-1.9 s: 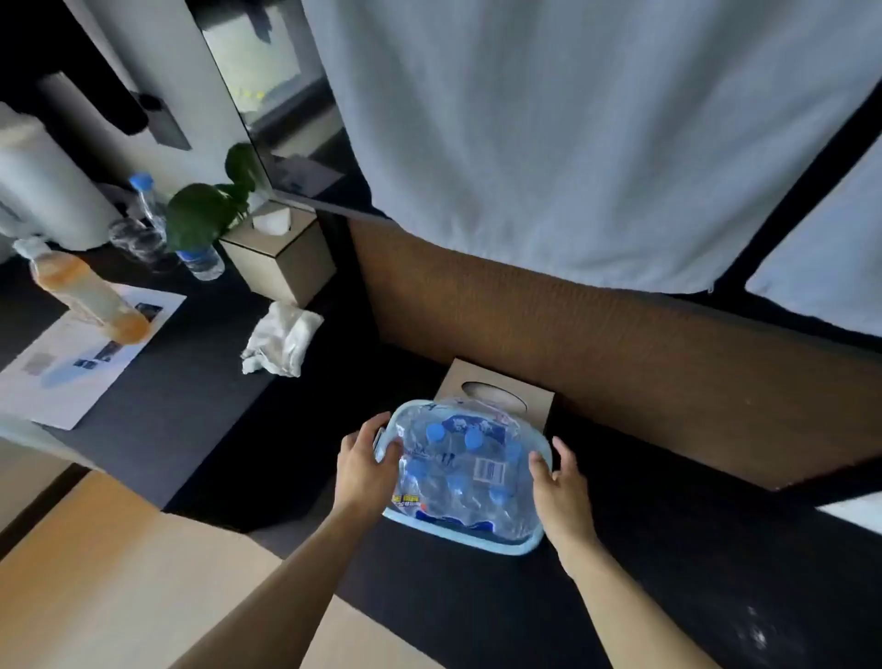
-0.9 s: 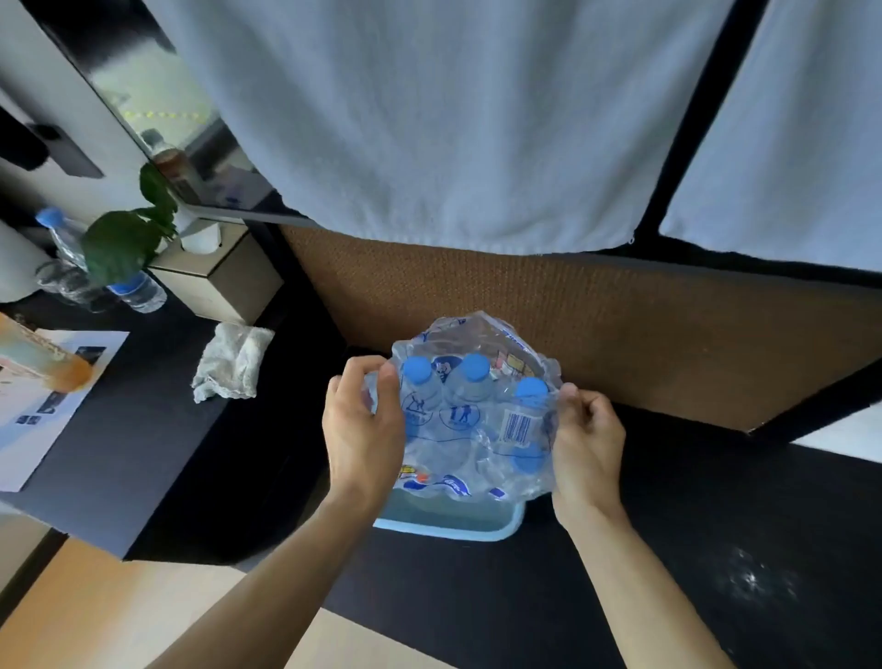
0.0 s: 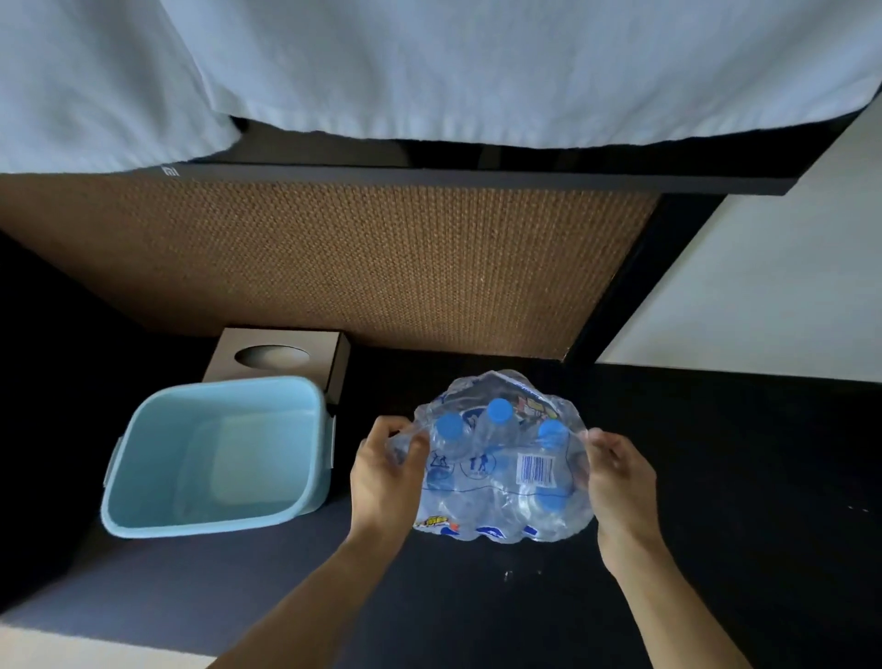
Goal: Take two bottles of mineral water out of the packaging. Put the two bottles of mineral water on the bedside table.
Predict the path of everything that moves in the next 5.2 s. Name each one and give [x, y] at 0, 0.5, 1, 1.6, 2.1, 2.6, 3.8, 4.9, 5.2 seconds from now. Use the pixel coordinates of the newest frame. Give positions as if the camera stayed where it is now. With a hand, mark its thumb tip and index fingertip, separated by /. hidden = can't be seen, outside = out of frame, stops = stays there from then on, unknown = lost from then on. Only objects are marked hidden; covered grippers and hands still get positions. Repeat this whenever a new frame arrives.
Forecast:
plastic-wrapped pack of water bottles: [499, 459] [495, 474] [508, 485] [508, 485] [508, 485] hidden hidden hidden hidden
water bottle with blue cap and label: hidden [450, 464] [448, 461] [461, 439] hidden hidden hidden hidden hidden
water bottle with blue cap and label: hidden [498, 463] [495, 458] [517, 433] hidden hidden hidden hidden hidden
left hand: [420, 434]/[415, 435] [400, 441]/[403, 447] [460, 450]/[457, 416] [494, 425]/[472, 399] unknown
right hand: [588, 431]/[577, 436] [592, 453]/[577, 451] [483, 443]/[499, 415] [499, 426]/[538, 425] unknown

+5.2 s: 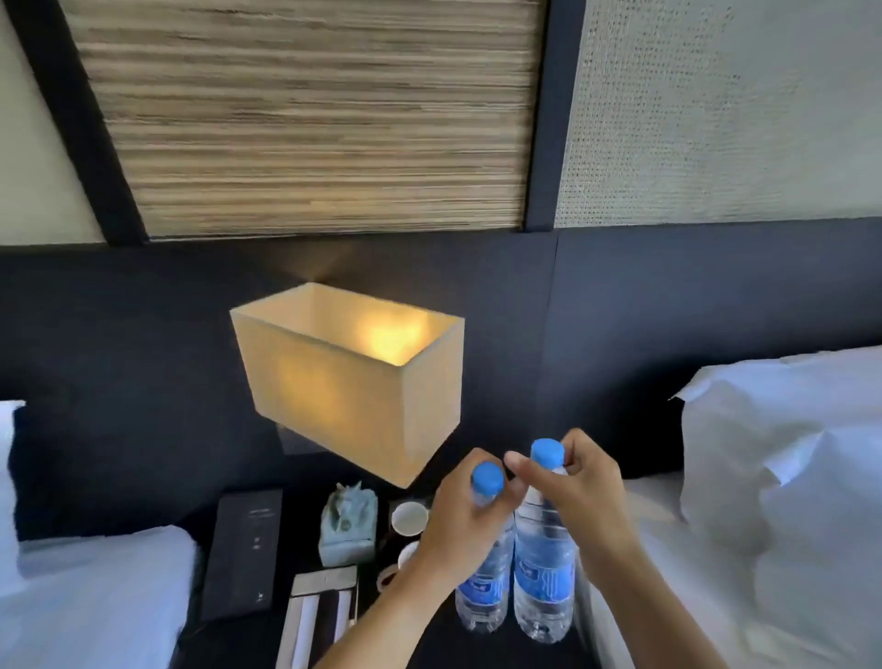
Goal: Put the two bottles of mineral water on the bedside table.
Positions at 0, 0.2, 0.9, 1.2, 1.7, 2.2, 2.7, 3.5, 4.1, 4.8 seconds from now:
water bottle with blue cap and label: [484, 552] [479, 546] [465, 512] [469, 512] [469, 517] stops
water bottle with blue cap and label: [544, 545] [514, 540] [495, 504] [492, 506] stops
left hand: [526, 474]/[501, 491] [504, 490]/[490, 498] [475, 455]/[467, 457] [468, 464]/[474, 451] [468, 471]/[471, 459] [481, 471]/[462, 453] [478, 467]/[464, 454] [471, 468]/[461, 447] [477, 472]/[461, 448] [477, 472]/[457, 450]
right hand: [505, 459]/[562, 473] [492, 479]/[528, 488] [483, 455]/[498, 456] [483, 455]/[491, 453] [490, 466]/[492, 448] [492, 469]/[494, 447] [493, 470]/[490, 449] [494, 469]/[490, 450] [489, 471]/[495, 448] [492, 469]/[497, 447]

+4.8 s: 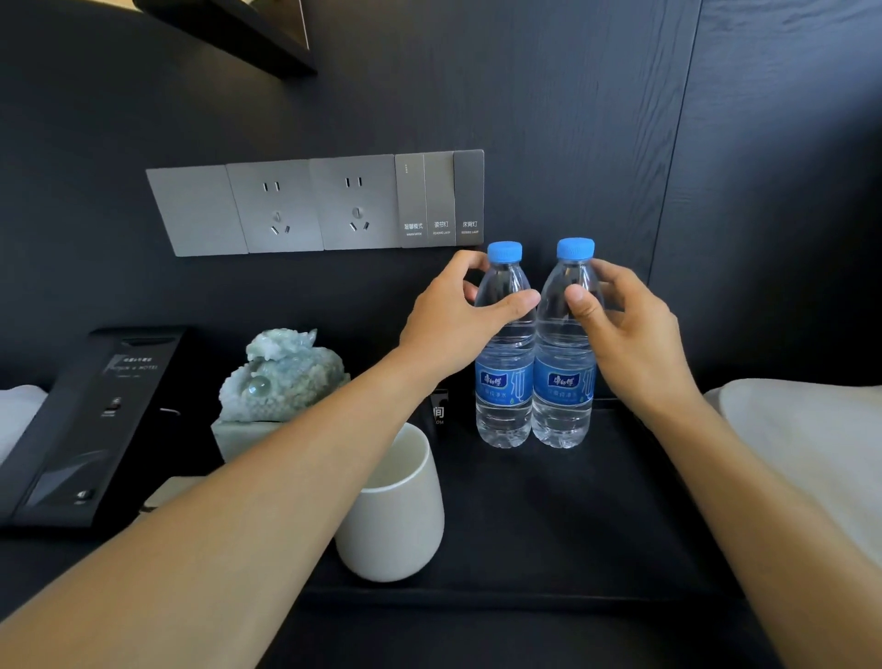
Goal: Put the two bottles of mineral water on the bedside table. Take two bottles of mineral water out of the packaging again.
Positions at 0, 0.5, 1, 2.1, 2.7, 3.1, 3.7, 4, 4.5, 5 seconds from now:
water bottle with blue cap and label: [504, 350] [513, 316] stops
water bottle with blue cap and label: [565, 348] [583, 319] stops
left hand: [536, 290]/[496, 263] outside unknown

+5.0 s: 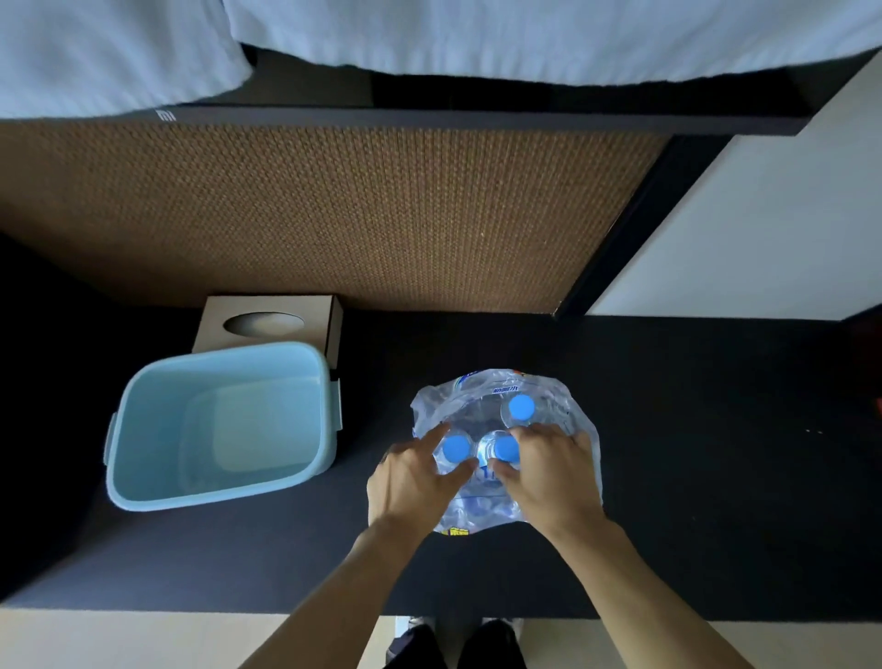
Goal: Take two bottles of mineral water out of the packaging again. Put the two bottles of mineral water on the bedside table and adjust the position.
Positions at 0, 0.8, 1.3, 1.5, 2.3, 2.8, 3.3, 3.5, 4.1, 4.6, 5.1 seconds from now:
water bottle with blue cap and label: [500, 458] [526, 452] hidden hidden hidden hidden hidden hidden hidden hidden hidden
left hand: [474, 456]/[450, 415] [489, 423]/[478, 397] unknown
right hand: [491, 449]/[508, 432] [531, 431]/[560, 435] unknown

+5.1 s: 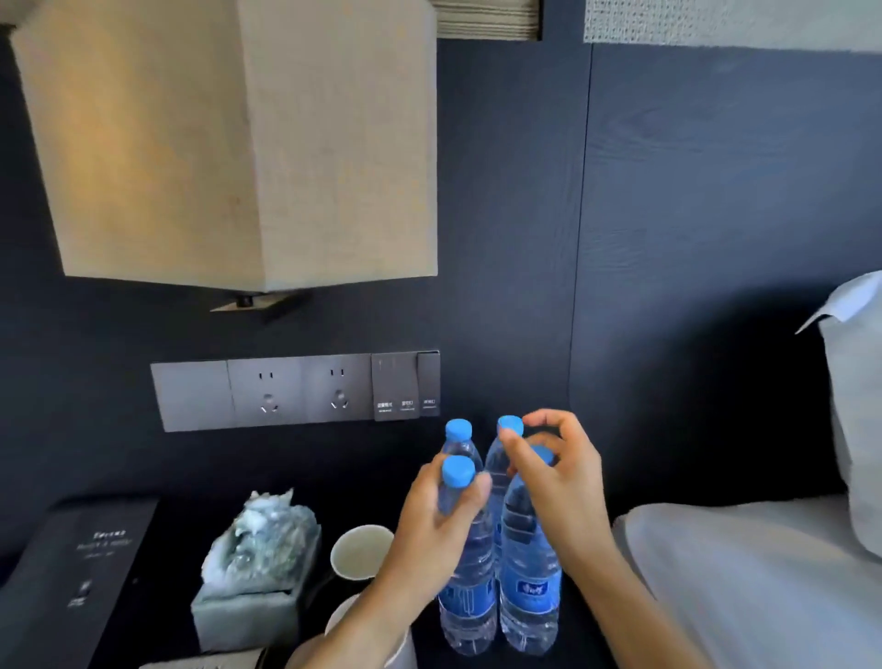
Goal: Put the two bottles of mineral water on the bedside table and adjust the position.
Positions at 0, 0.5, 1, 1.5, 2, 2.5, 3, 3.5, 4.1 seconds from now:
water bottle with blue cap and label: [531, 555] [523, 543] [527, 541] [529, 546] [529, 551] [526, 552] [523, 548] [516, 542] [515, 543]
left hand: [492, 476]/[483, 476] [491, 468]/[479, 455] [491, 472]/[483, 474] [495, 481]/[494, 471] [484, 477]/[486, 463] [484, 475]/[484, 465] [482, 490]/[474, 471] [478, 490]/[466, 471] [483, 493]/[461, 464]
right hand: [505, 433]/[523, 427] [507, 434]/[520, 441] [504, 465]/[523, 435] [523, 472]/[535, 438] [518, 483]/[521, 454] [502, 482]/[541, 467] [505, 495]/[525, 471] [505, 495]/[517, 470] [493, 495]/[531, 469]

